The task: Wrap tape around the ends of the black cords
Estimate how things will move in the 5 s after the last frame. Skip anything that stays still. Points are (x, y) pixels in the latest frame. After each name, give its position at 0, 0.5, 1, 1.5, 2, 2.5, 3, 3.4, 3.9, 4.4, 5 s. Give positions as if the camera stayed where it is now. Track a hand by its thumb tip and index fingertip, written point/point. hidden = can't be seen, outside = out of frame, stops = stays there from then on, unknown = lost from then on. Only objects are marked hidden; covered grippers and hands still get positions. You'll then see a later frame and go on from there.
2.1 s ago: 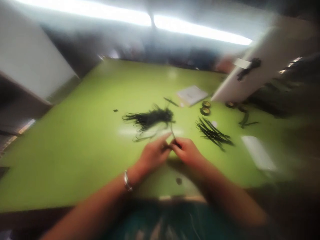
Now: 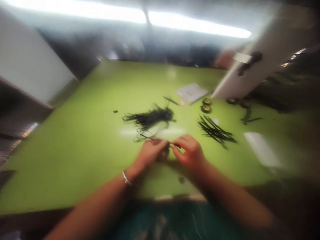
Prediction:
black cord: (155, 139) (155, 139) (156, 138) (156, 140) (155, 144) (159, 145) (162, 147) (171, 148) (168, 147) (170, 149) (166, 144)
left hand: (170, 141)/(169, 149) (169, 139)/(166, 153) (168, 140)/(167, 146) (170, 139)/(163, 154) (171, 146)/(168, 149) (169, 150)/(172, 146) (170, 144)/(168, 151) (170, 149)/(172, 151) (169, 143)/(168, 151) (171, 150)/(171, 152) (169, 144)/(167, 149)
right hand: (175, 144)/(173, 146) (174, 144)/(170, 147) (182, 136)/(177, 134) (175, 146)/(172, 149) (172, 145)/(170, 148) (178, 144)/(178, 149) (176, 147)/(174, 146) (174, 148)/(174, 155) (178, 149)/(172, 148) (172, 151)/(173, 155) (177, 146)/(172, 142)

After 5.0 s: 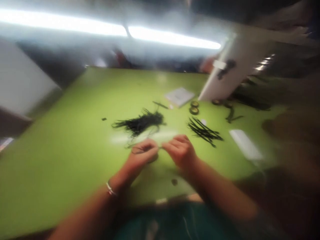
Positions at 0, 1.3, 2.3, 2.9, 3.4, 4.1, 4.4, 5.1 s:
black cord: (155, 148) (160, 153) (163, 155) (160, 148) (162, 150) (160, 150) (161, 153) (164, 150)
left hand: (158, 148)/(156, 153) (158, 154)/(160, 155) (161, 157)/(163, 156) (159, 150)/(159, 152) (158, 153)/(161, 138) (158, 149)/(156, 154) (159, 153)/(161, 154) (159, 149)/(157, 153)
right hand: (165, 149)/(161, 146) (162, 152)/(164, 157) (166, 153)/(166, 163) (165, 149)/(165, 151) (165, 150)/(169, 158) (163, 151)/(160, 151) (162, 153)/(166, 161) (165, 150)/(165, 154)

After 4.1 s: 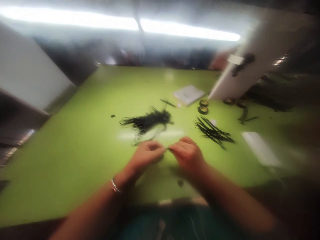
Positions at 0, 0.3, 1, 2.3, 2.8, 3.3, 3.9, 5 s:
black tape roll: (157, 154) (159, 154) hidden hidden hidden (154, 161) (155, 159) (155, 158)
black cord: (169, 149) (169, 152) (173, 149) hidden hidden (204, 127) hidden hidden
left hand: (167, 148)/(165, 153) (167, 152)/(170, 153) (167, 148)/(165, 152) (191, 217)/(193, 219) (181, 215)/(184, 224) (162, 146)/(161, 155) (161, 150)/(162, 152) (162, 148)/(161, 151)
right hand: (172, 151)/(169, 150) (170, 153)/(174, 162) (174, 149)/(174, 154) (194, 216)/(202, 226) (227, 212)/(216, 205) (201, 129)/(199, 126) (164, 109)/(163, 110) (186, 140)/(182, 140)

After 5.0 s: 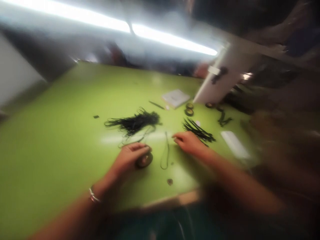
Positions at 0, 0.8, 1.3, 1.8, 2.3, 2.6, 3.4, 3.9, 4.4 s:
black cord: (166, 151) (139, 142) (131, 145) (135, 148) (137, 147) (132, 150) (134, 151) (134, 150) (138, 151)
left hand: (151, 147)/(151, 151) (149, 146)/(152, 147) (149, 148)/(150, 150) (151, 146)/(151, 154) (153, 153)/(155, 151) (148, 144)/(149, 158) (150, 145)/(149, 155) (150, 147)/(148, 157) (153, 150)/(156, 152)
right hand: (174, 140)/(171, 141) (159, 142)/(156, 142) (155, 147)/(149, 148) (153, 149)/(149, 147) (156, 144)/(155, 150) (155, 149)/(151, 153) (154, 148)/(155, 155) (153, 151)/(151, 152) (156, 149)/(157, 154)

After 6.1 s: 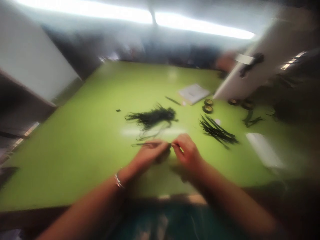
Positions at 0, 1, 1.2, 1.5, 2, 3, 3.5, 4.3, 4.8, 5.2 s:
black cord: (153, 144) (152, 148) (150, 150) (148, 150) (154, 146) (148, 145) (169, 148) (168, 147) (167, 146) (170, 147)
left hand: (169, 142)/(167, 153) (173, 148)/(169, 143) (172, 152)/(170, 148) (171, 151)/(167, 152) (168, 145)/(167, 150) (166, 145)/(165, 146) (163, 152)/(167, 148) (166, 150)/(168, 151) stops
right hand: (174, 145)/(174, 150) (170, 147)/(172, 150) (172, 148)/(167, 148) (176, 149)/(174, 150) (173, 145)/(171, 146) (172, 145)/(171, 146) (172, 150)/(171, 153) (171, 149)/(169, 150) (178, 146)/(174, 144) (172, 147)/(169, 148)

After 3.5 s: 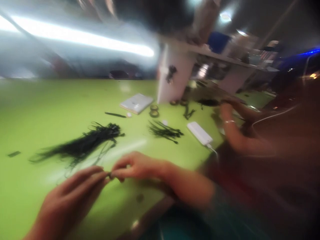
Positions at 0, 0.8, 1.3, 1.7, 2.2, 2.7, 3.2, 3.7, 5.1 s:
black tape roll: (95, 190) (97, 191) (89, 193) (93, 191) (88, 192) (84, 186) (94, 182) (91, 195) (87, 187)
black cord: (109, 175) (107, 174) (103, 175) (108, 173) (106, 173) (105, 174) (113, 169) (111, 172) (107, 177)
left hand: (101, 185)/(105, 176) (103, 180)/(108, 179) (99, 179)/(105, 179) (103, 179)/(107, 179) (99, 177)/(105, 178) (100, 179)/(102, 179) (103, 187)/(108, 159) (95, 178)/(106, 177) (105, 180)/(106, 170)
right hand: (111, 177)/(112, 180) (112, 174)/(112, 176) (119, 166)/(113, 167) (110, 173)/(109, 175) (117, 170)/(115, 170) (114, 172)/(112, 171) (117, 168)/(118, 170) (112, 173)/(109, 175) (109, 176)/(114, 186)

